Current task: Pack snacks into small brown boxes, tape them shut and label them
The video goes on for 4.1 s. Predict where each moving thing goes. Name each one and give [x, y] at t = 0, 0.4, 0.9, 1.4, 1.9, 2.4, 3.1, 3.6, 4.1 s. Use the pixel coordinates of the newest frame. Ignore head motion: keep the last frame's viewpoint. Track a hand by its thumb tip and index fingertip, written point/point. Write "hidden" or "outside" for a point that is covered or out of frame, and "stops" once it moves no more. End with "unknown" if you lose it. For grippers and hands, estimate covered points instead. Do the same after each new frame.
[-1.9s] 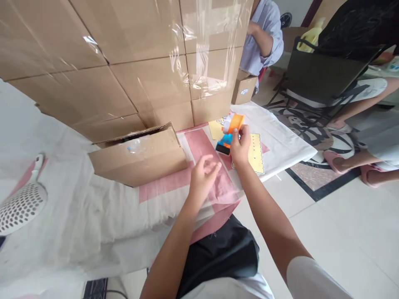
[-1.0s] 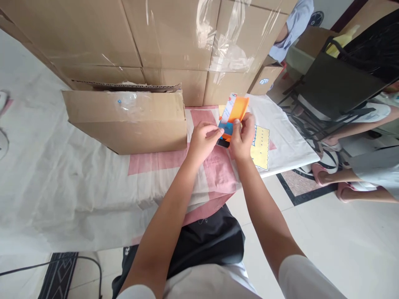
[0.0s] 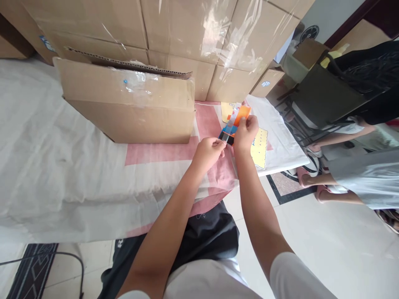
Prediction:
orange and blue tape dispenser: [234, 125] [241, 126] [269, 104] [227, 121] stops
small brown cardboard box: [131, 100] [131, 100] [131, 100] [131, 100] [131, 100] [149, 107] [142, 108] stops
yellow label sheet: [259, 148] [259, 148] [259, 148] [259, 148] [259, 148] [259, 148] [253, 144] [247, 162] [211, 166]
strip of clear tape: [227, 137] [232, 148] [227, 151] [220, 141] [133, 88] [138, 72] [141, 91] stops
left hand: [227, 144]/[224, 153] [230, 150]/[226, 162] [229, 147]/[225, 158] [218, 144]/[215, 155] [144, 108]/[145, 107] [136, 88]/[137, 73] [177, 150]/[180, 139] [230, 148]/[222, 134] [209, 149]/[217, 139]
right hand: [246, 115]/[244, 122] [254, 115]/[250, 126] [287, 94]/[278, 103] [225, 129]/[222, 137] [138, 77]/[158, 93] [144, 70]/[148, 75] [255, 142]/[267, 141] [257, 158]/[250, 147] [219, 145]/[219, 149]

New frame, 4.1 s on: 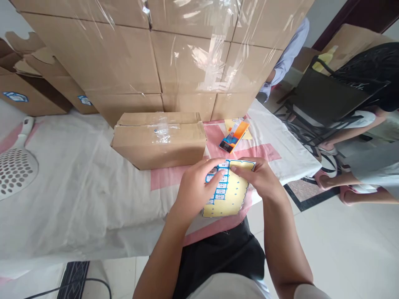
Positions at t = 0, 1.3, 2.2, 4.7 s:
small brown cardboard box: [161, 140] [161, 140] [161, 140] [323, 135]
yellow label sheet: [227, 188] [263, 207] [261, 160] [251, 149]
strip of clear tape: [162, 130] [162, 130] [162, 130] [337, 117]
small blue-edged label sticker: hidden [244, 197] [222, 179] hidden
left hand: [222, 171]/[228, 161] [252, 198]/[251, 189] [217, 180]/[217, 174] [124, 148]/[144, 146]
right hand: [231, 168]/[231, 169] [259, 196]/[256, 199] [266, 157]/[272, 148] [307, 158]/[350, 148]

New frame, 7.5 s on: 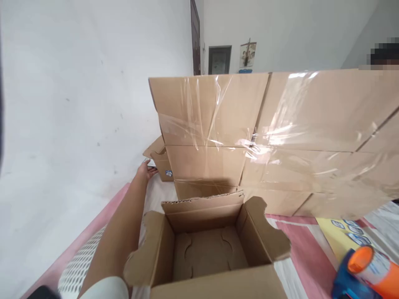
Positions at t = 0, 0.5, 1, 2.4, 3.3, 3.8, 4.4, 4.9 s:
orange and blue tape dispenser: [365, 276] [365, 276] [365, 276] [365, 276] outside outside [346, 272] [368, 292]
small brown cardboard box: [209, 245] [209, 245] [209, 245] [207, 249] [235, 253] [222, 246] stops
white and brown snack packet: [152, 164] [138, 157] [201, 236] [210, 240] hidden hidden hidden hidden
left hand: [153, 156]/[154, 159] [138, 159]/[137, 159] [154, 255]/[155, 238] [182, 255]/[159, 205] outside/[274, 277] outside outside outside/[269, 286]

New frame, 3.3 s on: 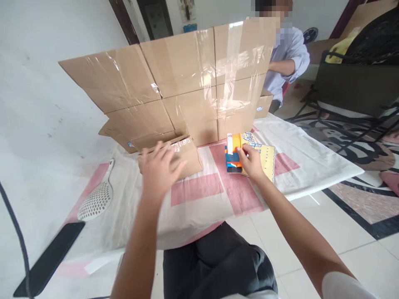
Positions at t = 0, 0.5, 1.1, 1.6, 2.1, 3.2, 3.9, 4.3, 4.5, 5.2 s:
orange and blue tape dispenser: [234, 153] [238, 147] [226, 147] stops
yellow label sheet: [263, 161] [263, 161] [263, 161] [263, 161] [263, 161] [254, 164] [245, 198] [234, 197] [225, 203] [217, 202]
strip of clear tape: hidden [230, 166] [216, 176] [179, 158] [165, 144] [169, 150] stops
left hand: [188, 161]/[181, 153] [232, 167]/[232, 175] [217, 173]/[218, 177] [183, 158]/[180, 157] [169, 147]/[163, 143] [262, 182]/[249, 162] [234, 228]/[239, 209] [225, 211]/[226, 201] [226, 195]/[224, 181] [216, 189]/[219, 184]
right hand: [236, 146]/[242, 156] [244, 142]/[245, 151] [229, 140]/[233, 145] [179, 153]/[183, 159] [165, 139]/[167, 142] unknown

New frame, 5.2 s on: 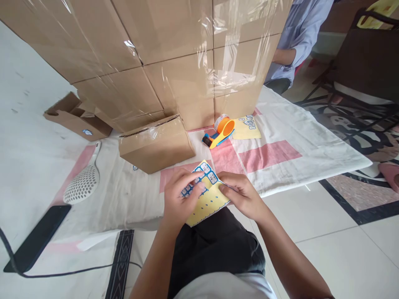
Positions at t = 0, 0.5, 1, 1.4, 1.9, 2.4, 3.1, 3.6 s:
small brown cardboard box: [156, 144] [156, 144] [156, 144] [156, 144] [161, 143] [157, 145] [159, 163] hidden
yellow label sheet: [203, 194] [199, 200] [248, 146] [255, 143] stops
strip of clear tape: [153, 132] [153, 132] [153, 132] [153, 132] [153, 136] [148, 144] [153, 161] hidden
small blue-edged label sticker: [213, 178] [215, 182] [198, 178] [199, 174] [190, 138] [187, 148] [196, 176] hidden
left hand: [203, 180]/[207, 175] [213, 182]/[217, 185] [193, 184]/[196, 182] [198, 179]/[191, 173] [144, 143]/[139, 135] [137, 149]/[136, 139] [134, 169]/[134, 152] [178, 176]/[182, 166]
right hand: [216, 186]/[220, 199] [217, 192]/[216, 202] [269, 147]/[271, 144] [202, 174]/[203, 180] [193, 136]/[190, 140] [185, 149]/[176, 130] [186, 199]/[199, 143] unknown

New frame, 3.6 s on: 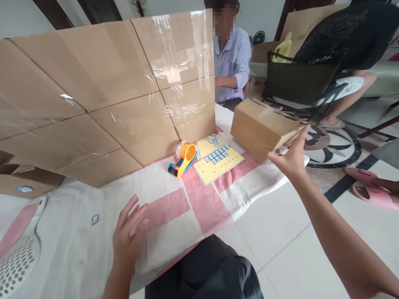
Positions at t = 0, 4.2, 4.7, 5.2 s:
small brown cardboard box: hidden hidden [117, 203] [103, 209]
purple tissue pack: hidden [81, 191] [89, 206] [89, 206]
left hand: [145, 219]/[148, 206] [69, 210]/[84, 190] [77, 218]/[86, 208] [63, 263]/[51, 223]

